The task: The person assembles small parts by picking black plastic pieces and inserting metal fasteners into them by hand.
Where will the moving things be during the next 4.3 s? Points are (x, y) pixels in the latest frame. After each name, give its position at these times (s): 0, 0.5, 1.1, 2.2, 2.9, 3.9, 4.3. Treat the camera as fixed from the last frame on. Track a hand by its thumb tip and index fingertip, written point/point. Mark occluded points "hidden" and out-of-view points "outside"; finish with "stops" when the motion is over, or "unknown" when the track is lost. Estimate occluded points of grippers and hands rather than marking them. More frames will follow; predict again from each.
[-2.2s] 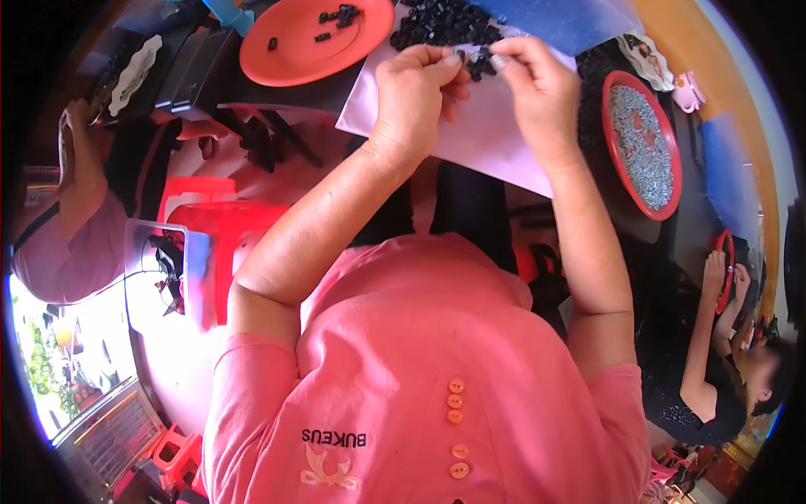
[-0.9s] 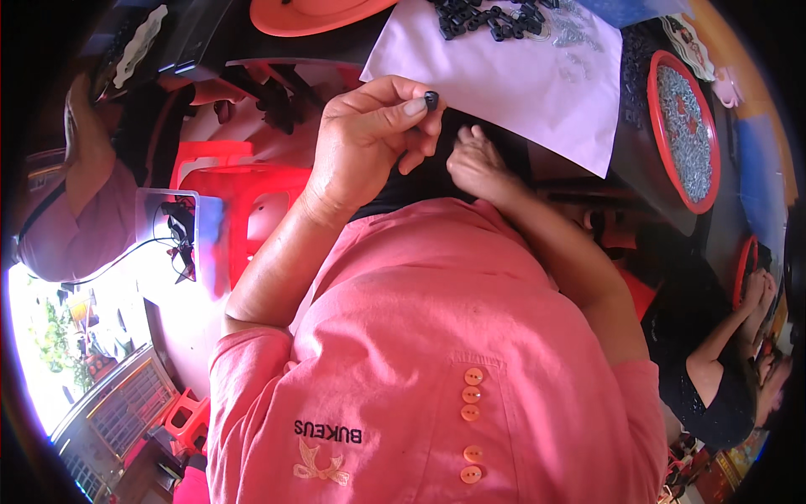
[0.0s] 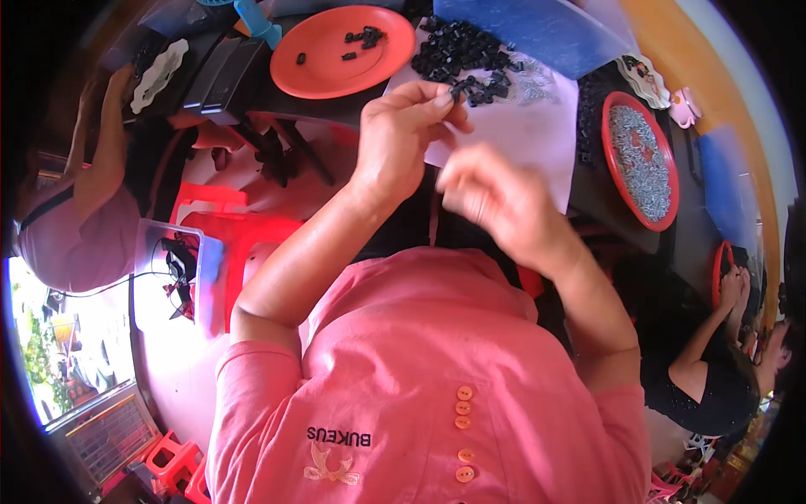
small black plastic piece: (453, 92) (463, 66) (472, 42) (480, 91) (482, 96) (494, 98) (494, 99)
small metal fastener: hidden hidden hidden (479, 83) (485, 88) (499, 94) (497, 93)
left hand: (446, 95)/(456, 99) (457, 48)/(473, 46) (459, 46)/(482, 46) (477, 94)/(479, 96) (479, 101)/(480, 103) (489, 105)/(490, 105) (488, 106)/(488, 107)
right hand: (457, 191)/(454, 183) (480, 66)/(481, 58) (498, 79)/(493, 72) (489, 87)/(482, 83) (492, 94)/(485, 86) (511, 92)/(491, 74) (510, 94)/(488, 74)

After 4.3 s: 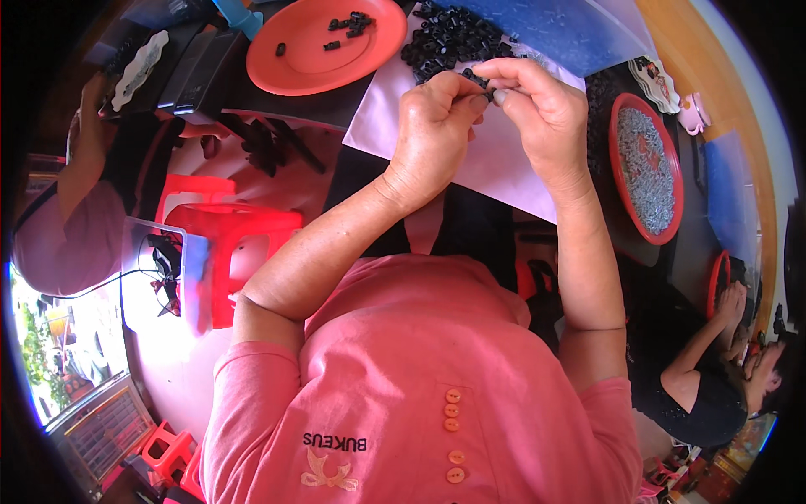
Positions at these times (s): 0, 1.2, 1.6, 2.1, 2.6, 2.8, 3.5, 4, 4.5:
small metal fastener: (494, 88) hidden hidden hidden (494, 96) (496, 100) (497, 104) hidden hidden
left hand: (483, 102)/(482, 102) (477, 105)/(477, 104) (476, 98)/(477, 101) (488, 96)/(492, 106) (483, 102)/(486, 112) (486, 106)/(488, 115) (486, 117)/(488, 121) (482, 108)/(484, 117) (475, 107)/(482, 105)
right hand: (508, 89)/(484, 68) (497, 100)/(486, 81) (483, 109)/(476, 84) (494, 104)/(487, 81) (512, 92)/(494, 75) (513, 93)/(493, 79) (507, 111)/(496, 99) (493, 116)/(480, 97) (478, 110)/(471, 93)

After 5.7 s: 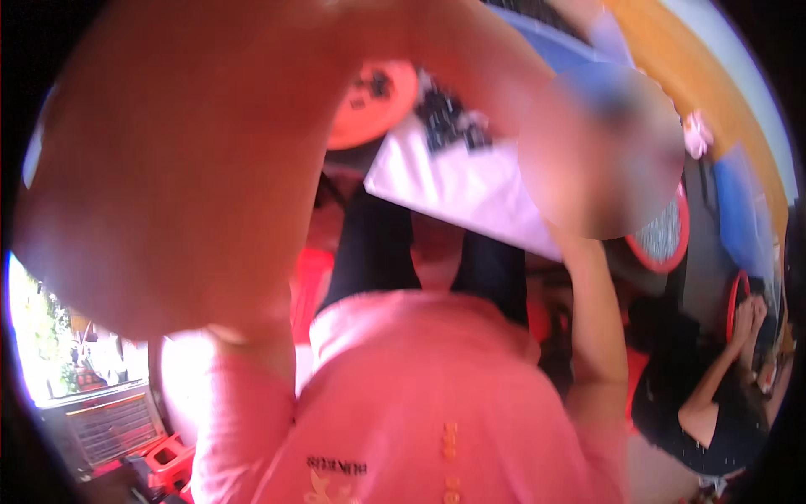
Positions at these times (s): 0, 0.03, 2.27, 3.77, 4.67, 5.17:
small metal fastener: hidden hidden (526, 168) (502, 158) (483, 157) hidden
left hand: (424, 14)/(436, 28) (440, 55)/(447, 69) (458, 139)/(463, 133) (475, 174)/(482, 157) (475, 169)/(474, 144) (480, 168)/(484, 163)
right hand: (552, 170)/(542, 161) (559, 171)/(551, 160) (534, 172)/(534, 167) (506, 166)/(507, 161) (491, 160)/(489, 156) (500, 172)/(496, 158)

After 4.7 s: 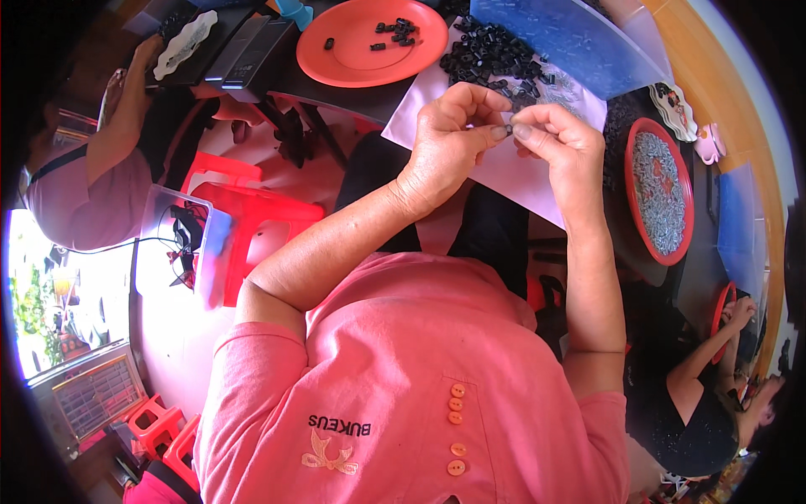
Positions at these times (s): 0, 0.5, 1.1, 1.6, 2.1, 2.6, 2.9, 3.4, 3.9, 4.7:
small black plastic piece: (508, 129) (516, 130) (500, 115) (500, 125) (505, 129) (505, 129) (492, 109) (496, 62) (492, 74) (500, 96)
left hand: (502, 134)/(504, 109) (508, 134)/(511, 130) (496, 113)/(500, 115) (495, 126)/(500, 127) (499, 130)/(504, 130) (500, 130)/(505, 131) (488, 111)/(495, 113) (486, 60)/(499, 63) (482, 74)/(494, 78) (492, 96)/(497, 98)
right hand: (520, 127)/(518, 123) (529, 141)/(529, 126) (517, 121)/(512, 104) (547, 65)/(539, 59) (519, 69)/(510, 64) (509, 70)/(504, 65) (525, 67)/(523, 62) (482, 125)/(484, 115) (474, 137)/(471, 126) (513, 85)/(510, 91)

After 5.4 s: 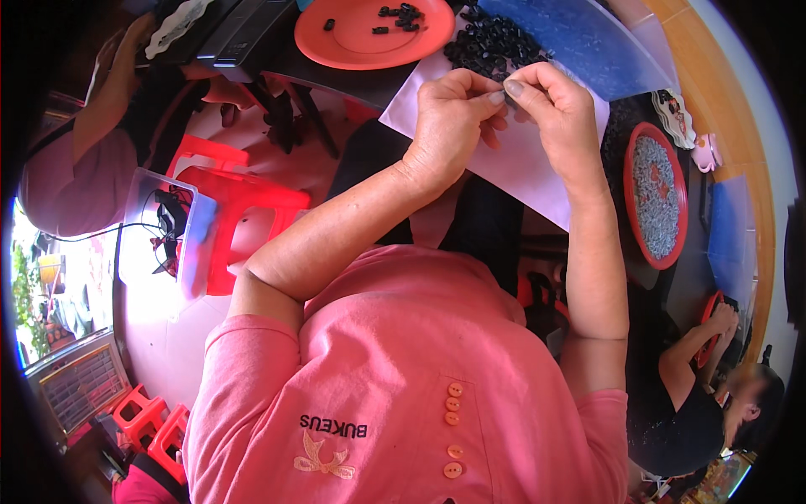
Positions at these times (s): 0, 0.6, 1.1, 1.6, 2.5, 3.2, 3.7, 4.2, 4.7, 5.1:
small black plastic piece: (505, 93) (505, 93) (509, 96) (512, 99) (513, 105) (515, 105) (518, 104) (513, 100) (524, 105) (519, 107)
small metal fastener: (506, 83) (506, 85) (510, 88) (514, 92) (514, 97) hidden hidden (518, 102) stops
left hand: (501, 94)/(504, 95) (501, 96)/(504, 96) (506, 103)/(504, 97) (508, 107)/(509, 106) (507, 111)/(508, 105) (510, 111)/(511, 110) (511, 111)/(512, 109) (509, 110)/(508, 97) (520, 113)/(520, 120) (516, 118)/(517, 123)
right hand: (513, 87)/(510, 87) (521, 85)/(507, 70) (518, 88)/(504, 77) (525, 96)/(517, 81) (534, 101)/(519, 84) (536, 102)/(520, 86) (535, 102)/(521, 84) (533, 104)/(528, 91) (543, 102)/(542, 90) (539, 103)/(529, 91)

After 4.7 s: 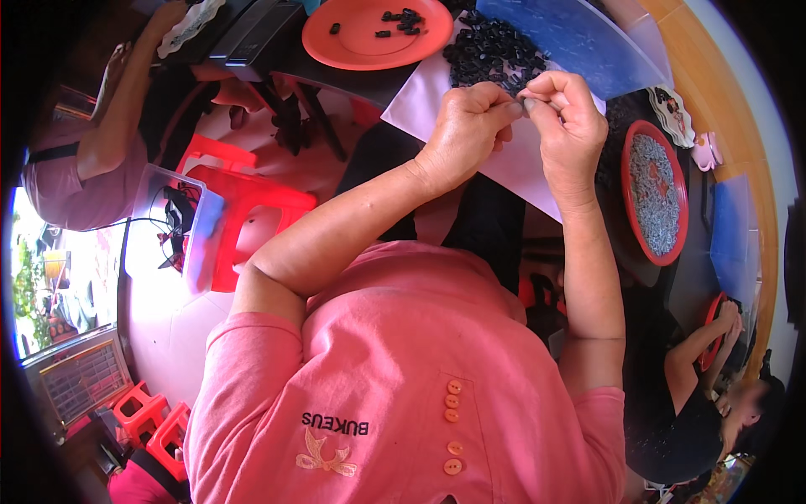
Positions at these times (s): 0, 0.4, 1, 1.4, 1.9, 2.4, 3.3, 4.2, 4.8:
left hand: (516, 110)/(517, 118) (513, 116)/(514, 120) (512, 112)/(515, 120) (512, 112)/(510, 122) (513, 118)/(509, 127) (510, 119)/(502, 128) (501, 107)/(505, 115) stops
right hand: (538, 100)/(536, 87) (534, 100)/(523, 88) (530, 97)/(517, 85) (531, 98)/(518, 85) (524, 110)/(513, 101) (512, 126)/(504, 109) (515, 115)/(506, 97) (528, 104)/(517, 92) (513, 118)/(503, 105)

